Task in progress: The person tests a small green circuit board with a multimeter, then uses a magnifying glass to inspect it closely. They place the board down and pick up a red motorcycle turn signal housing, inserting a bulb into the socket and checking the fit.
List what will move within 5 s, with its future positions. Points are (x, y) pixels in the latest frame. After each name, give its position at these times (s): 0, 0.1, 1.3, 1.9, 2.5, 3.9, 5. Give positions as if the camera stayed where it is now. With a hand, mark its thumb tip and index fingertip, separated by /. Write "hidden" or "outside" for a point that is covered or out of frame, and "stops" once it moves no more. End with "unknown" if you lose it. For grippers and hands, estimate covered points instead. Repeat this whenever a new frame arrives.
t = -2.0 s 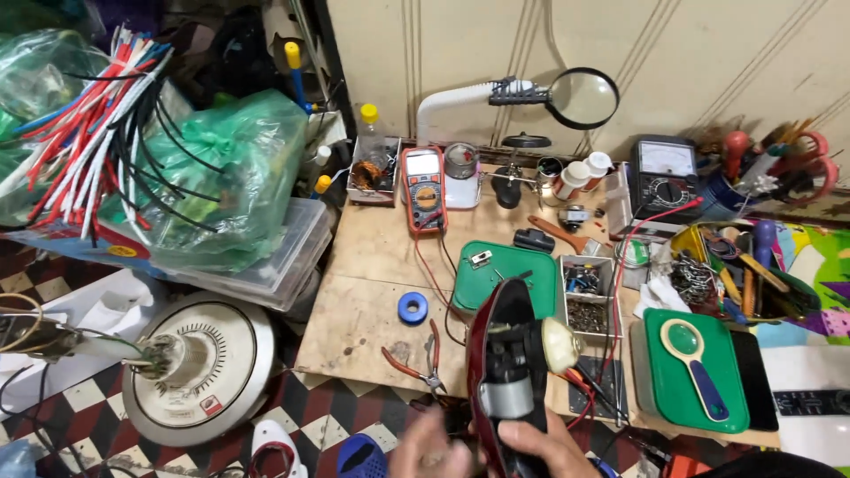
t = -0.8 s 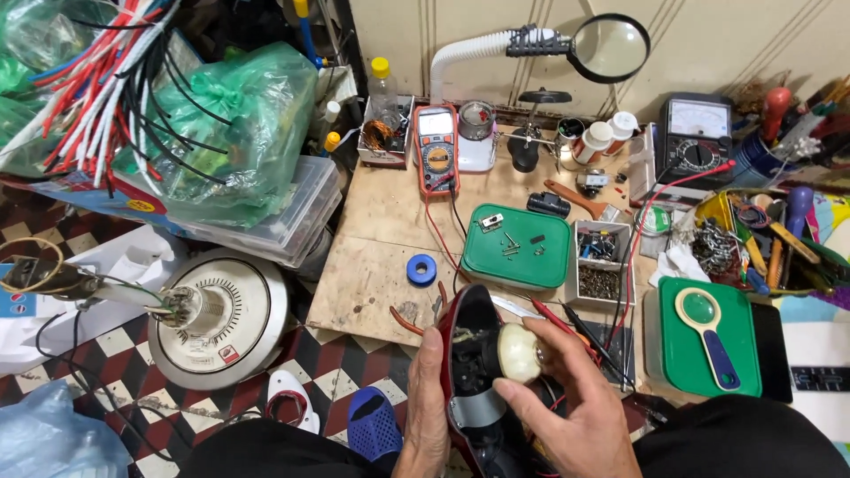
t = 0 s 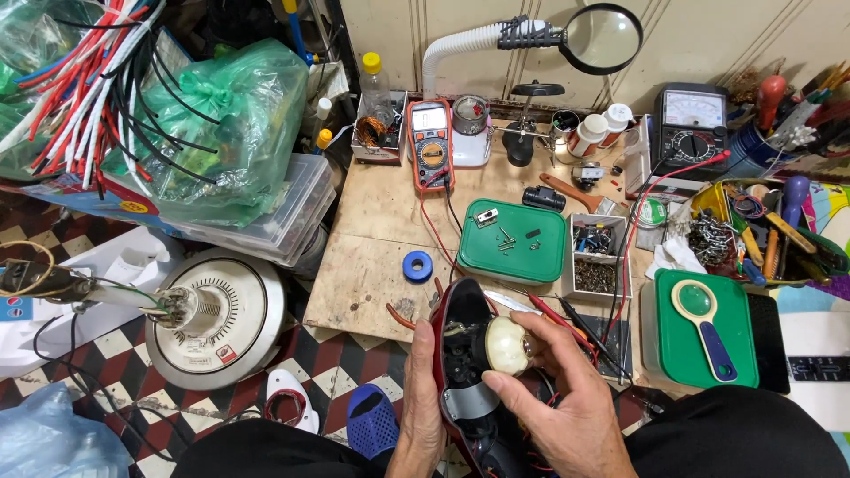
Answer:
cream round bulb: (509, 345) (508, 345) (510, 402) (530, 397) (531, 390) (541, 378) (509, 333)
left hand: (420, 320)/(467, 304) (418, 320)/(467, 303) (410, 340)/(469, 319) (415, 337)/(465, 317) (405, 333)/(469, 308) (406, 335)/(443, 318) (415, 310)/(421, 315)
right hand: (489, 381)/(511, 318) (489, 381)/(512, 317) (526, 394)/(515, 380) (552, 403)/(537, 367) (544, 400)/(541, 359) (520, 427)/(554, 343) (507, 354)/(524, 311)

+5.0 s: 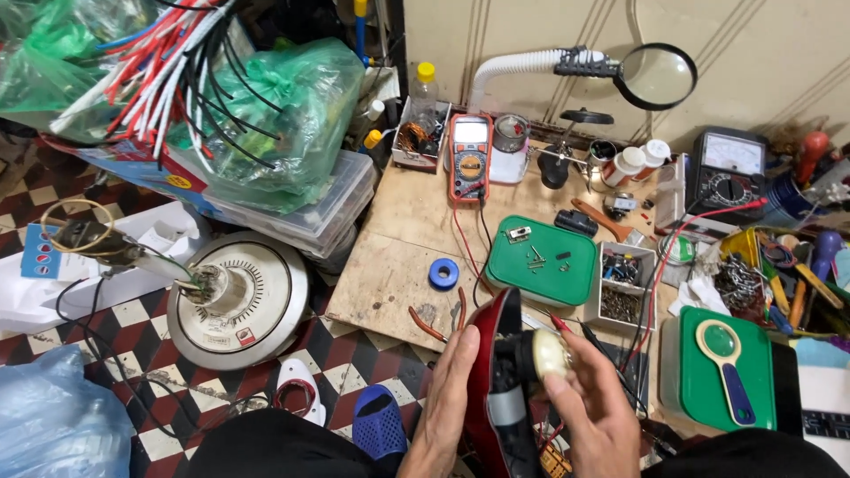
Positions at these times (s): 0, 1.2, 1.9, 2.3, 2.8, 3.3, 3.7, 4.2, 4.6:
cream round bulb: (551, 356) (533, 341) stops
left hand: (466, 322)/(458, 327) (474, 322)/(451, 327) (476, 328)/(471, 352) (478, 331)/(472, 351) (478, 330)/(472, 352) (477, 331)/(474, 350) (479, 330)/(474, 348) (468, 331)/(470, 345) (459, 334)/(484, 325)
right hand: (550, 377)/(566, 336) (551, 351)/(543, 328) (543, 347)/(537, 327) (543, 349)/(539, 331) (524, 361)/(536, 327) (523, 361)/(541, 329) (528, 356)/(544, 321) (518, 356)/(528, 323) (521, 360)/(537, 323)

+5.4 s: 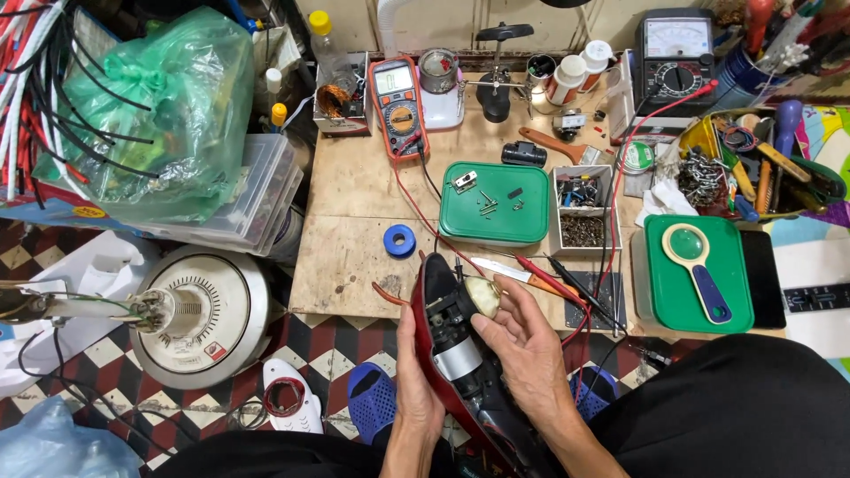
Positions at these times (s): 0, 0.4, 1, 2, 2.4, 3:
cream round bulb: (482, 296) (484, 298) (475, 300) (477, 307) (475, 300) (462, 313)
left hand: (403, 308)/(447, 290) (408, 306)/(446, 289) (407, 308)/(436, 293) (397, 322)/(446, 315) (387, 317)/(431, 297) (385, 324)/(443, 293)
right hand: (477, 321)/(492, 279) (480, 330)/(502, 281) (477, 324)/(488, 280) (494, 309)/(489, 286) (492, 307)/(487, 285) (491, 324)/(480, 296)

